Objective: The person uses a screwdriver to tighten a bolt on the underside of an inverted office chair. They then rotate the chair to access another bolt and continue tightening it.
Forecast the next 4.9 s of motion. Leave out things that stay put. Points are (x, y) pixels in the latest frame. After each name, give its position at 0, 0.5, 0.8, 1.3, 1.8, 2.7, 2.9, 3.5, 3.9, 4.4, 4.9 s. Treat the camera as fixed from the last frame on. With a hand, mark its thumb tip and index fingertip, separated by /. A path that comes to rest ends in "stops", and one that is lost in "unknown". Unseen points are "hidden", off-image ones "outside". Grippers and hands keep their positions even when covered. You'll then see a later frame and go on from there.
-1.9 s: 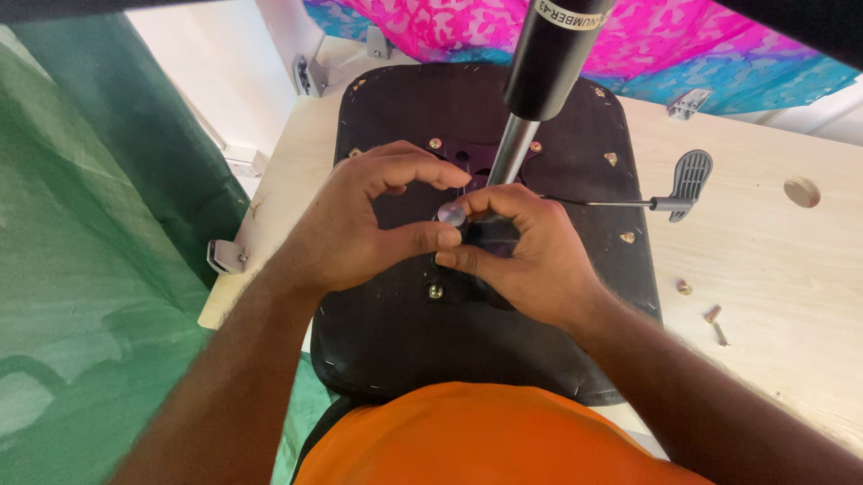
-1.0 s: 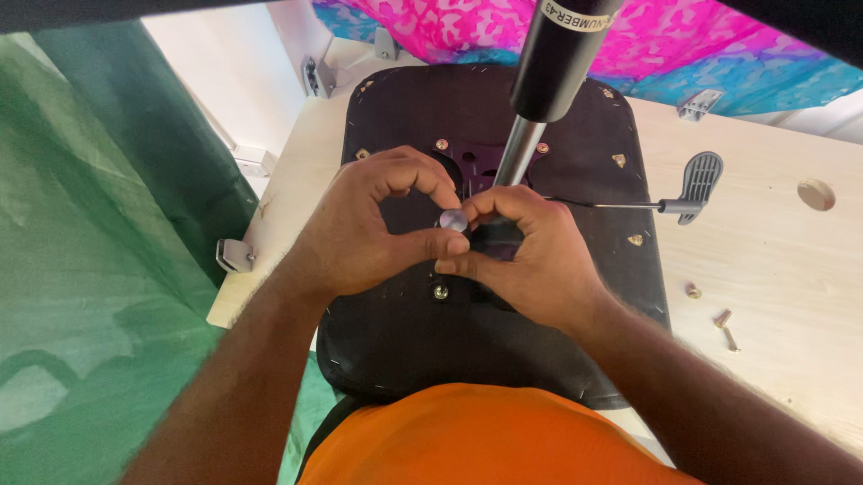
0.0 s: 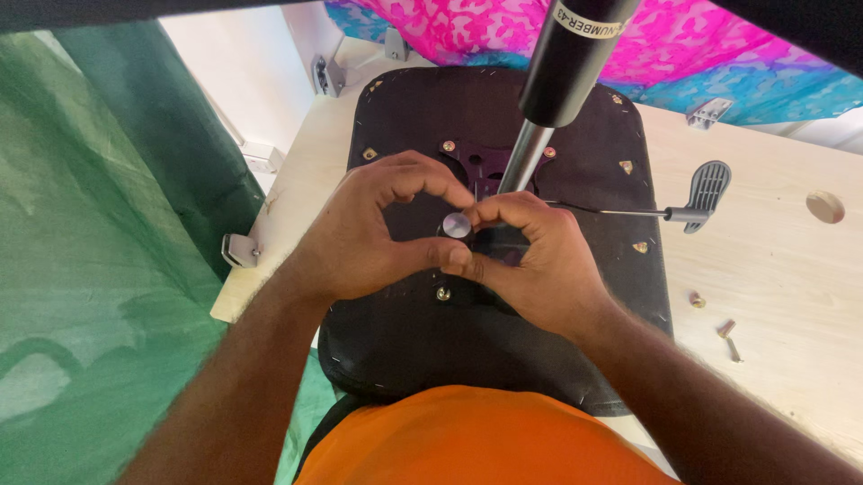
left hand: (465, 263)/(463, 208) (462, 258)/(465, 217) (474, 264)/(463, 220) (456, 242)/(473, 205) (473, 255)/(476, 212) (465, 255)/(469, 216) (471, 259)/(466, 218) (468, 254)/(484, 198) (468, 251)/(475, 208) (482, 259)/(475, 215) (464, 240)/(484, 203)

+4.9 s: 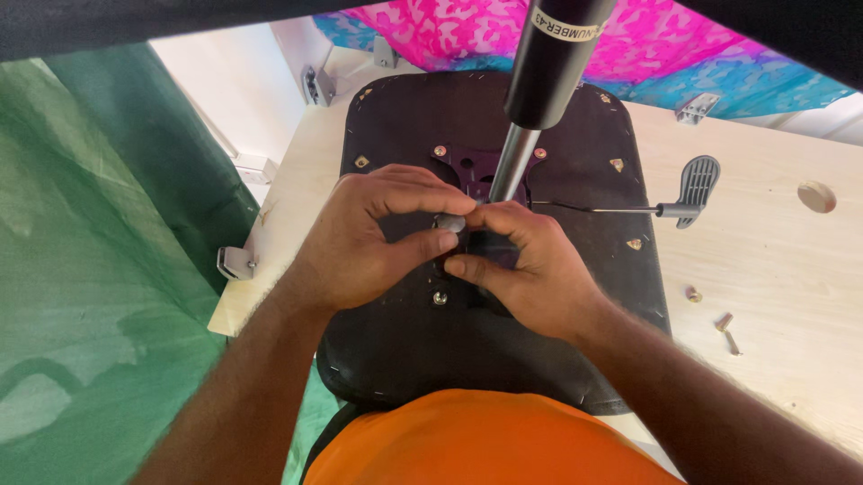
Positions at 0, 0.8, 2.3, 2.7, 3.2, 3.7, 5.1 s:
left hand: (453, 245)/(471, 207) (472, 265)/(463, 201) (464, 249)/(479, 194) (469, 252)/(471, 210) (480, 266)/(470, 211) (454, 245)/(470, 199) (462, 246)/(466, 211)

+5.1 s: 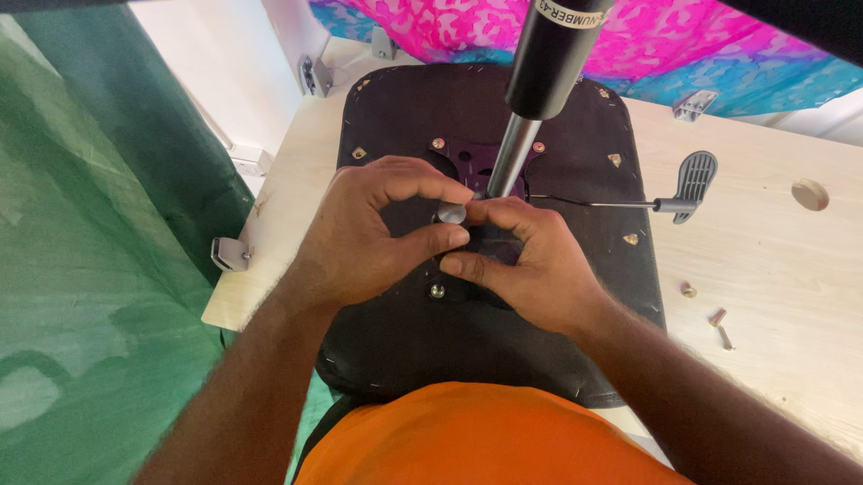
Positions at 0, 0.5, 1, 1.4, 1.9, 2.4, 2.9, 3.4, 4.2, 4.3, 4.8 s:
left hand: (463, 239)/(467, 204) (478, 258)/(455, 214) (457, 238)/(469, 185) (456, 239)/(467, 196) (476, 250)/(469, 200) (451, 237)/(468, 189) (465, 248)/(464, 202) (471, 258)/(460, 201) (455, 247)/(463, 200) (456, 250)/(459, 203) (461, 260)/(458, 190)

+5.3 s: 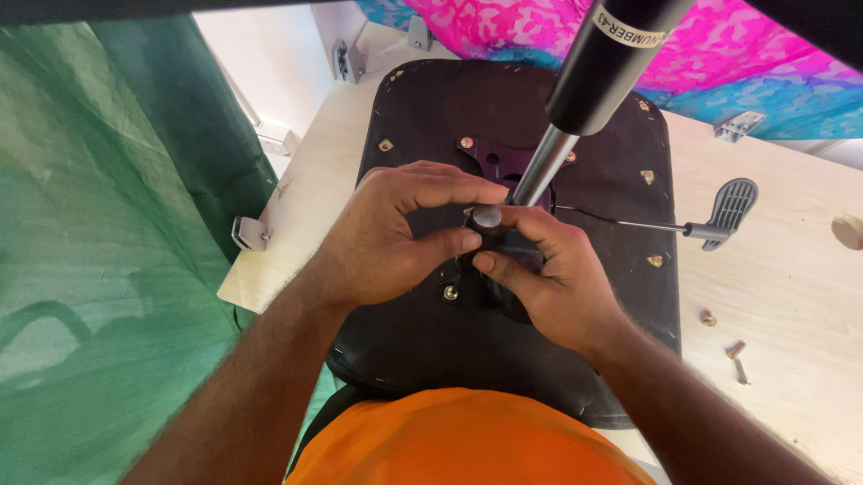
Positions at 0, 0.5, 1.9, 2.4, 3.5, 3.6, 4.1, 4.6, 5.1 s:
left hand: (477, 245)/(502, 196) (480, 244)/(503, 199) (506, 272)/(480, 208) (478, 233)/(501, 193) (485, 237)/(504, 185) (484, 236)/(506, 195) (482, 242)/(491, 197) (498, 256)/(492, 210) (475, 242)/(494, 205)
right hand: (480, 263)/(481, 224) (472, 269)/(480, 224) (465, 265)/(480, 221) (473, 262)/(472, 217) (472, 261)/(480, 221) (474, 263)/(477, 224) (463, 280)/(484, 204) (468, 263)/(483, 226) (483, 267)/(477, 217)

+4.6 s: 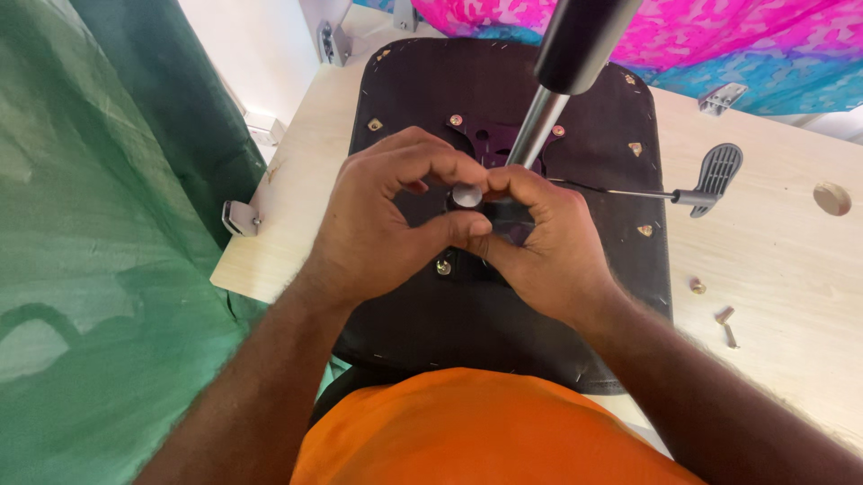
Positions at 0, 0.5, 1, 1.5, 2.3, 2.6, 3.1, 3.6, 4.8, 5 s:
black and red screwdriver: (465, 198) (468, 205) (457, 201) (469, 206) (477, 209) (479, 215) (475, 225) (507, 218) (530, 206) (532, 203)
left hand: (486, 229)/(478, 183) (461, 216)/(480, 176) (461, 219)/(469, 167) (478, 230)/(468, 196) (474, 228)/(491, 178) (488, 242)/(484, 196) (500, 267)/(469, 218) (441, 286)/(451, 243) (456, 289)/(452, 277) (459, 291)/(450, 279)
right hand: (456, 238)/(470, 200) (472, 243)/(464, 192) (505, 224)/(480, 177) (450, 267)/(469, 204) (463, 253)/(471, 220) (461, 274)/(470, 214) (462, 264)/(479, 227) (483, 256)/(488, 223) (501, 241)/(511, 207) (505, 240)/(515, 209)

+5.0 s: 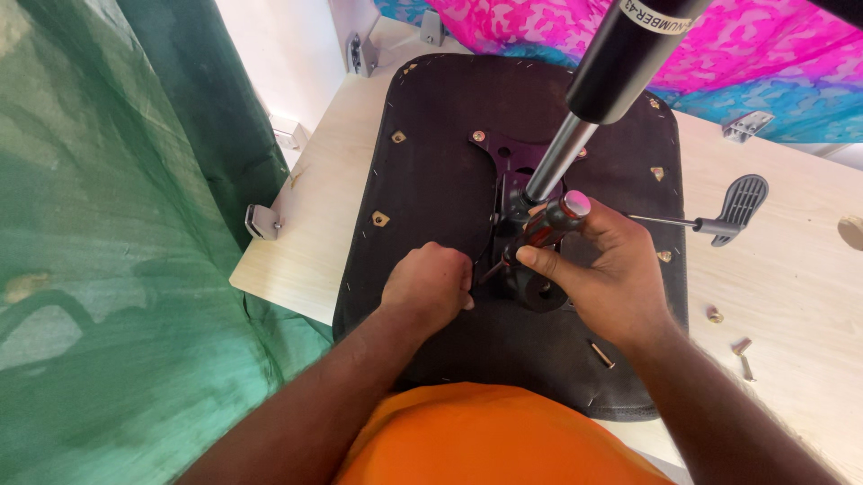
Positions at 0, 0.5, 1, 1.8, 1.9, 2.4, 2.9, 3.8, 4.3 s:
black and red screwdriver: (552, 224) (664, 182) (586, 229) (649, 273) (656, 277) (688, 300) (725, 324) (689, 336) (700, 329)
left hand: (468, 304)/(460, 292) (477, 243)/(471, 240) (534, 219)/(534, 225) (721, 235)/outside (731, 235)/outside (771, 218)/outside (855, 217)/outside (497, 281)/(493, 222) (434, 322)/(423, 278)
right hand: (523, 258)/(533, 229) (657, 175)/(651, 154) (539, 239)/(544, 231) (616, 276)/(614, 259) (624, 278)/(623, 264) (654, 289)/(657, 286) (703, 326)/(716, 343) (679, 345)/(688, 348) (659, 322)/(673, 330)

